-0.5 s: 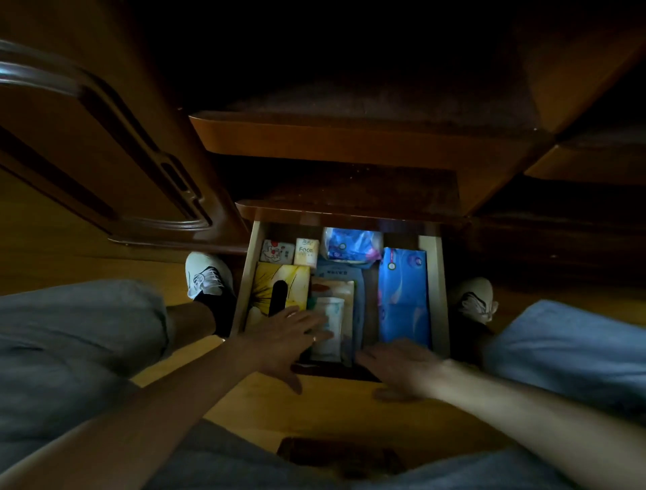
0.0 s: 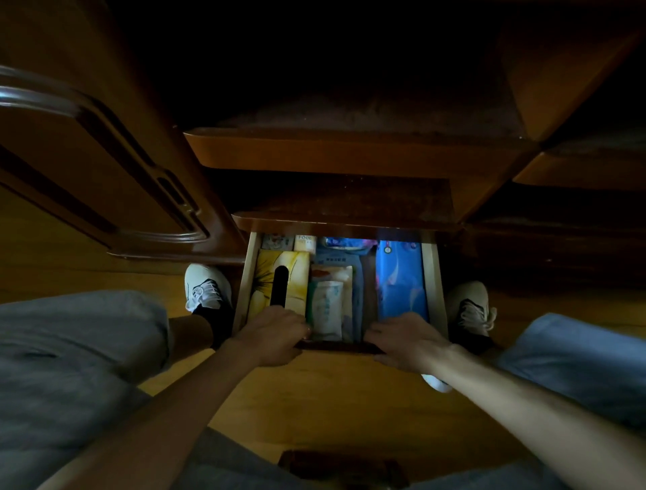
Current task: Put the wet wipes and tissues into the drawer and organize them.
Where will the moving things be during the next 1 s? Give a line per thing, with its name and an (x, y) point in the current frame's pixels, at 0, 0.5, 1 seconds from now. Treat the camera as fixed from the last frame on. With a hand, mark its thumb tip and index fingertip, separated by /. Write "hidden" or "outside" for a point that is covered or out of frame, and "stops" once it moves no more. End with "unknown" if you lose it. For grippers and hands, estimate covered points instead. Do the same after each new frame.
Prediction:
wooden drawer with tissue packs: (340, 288) (343, 254) (343, 241)
left hand: (299, 348)/(303, 337) (302, 267)/(305, 210) (296, 243)/(299, 213)
right hand: (370, 353)/(364, 334) (379, 280)/(381, 226) (387, 257)/(380, 220)

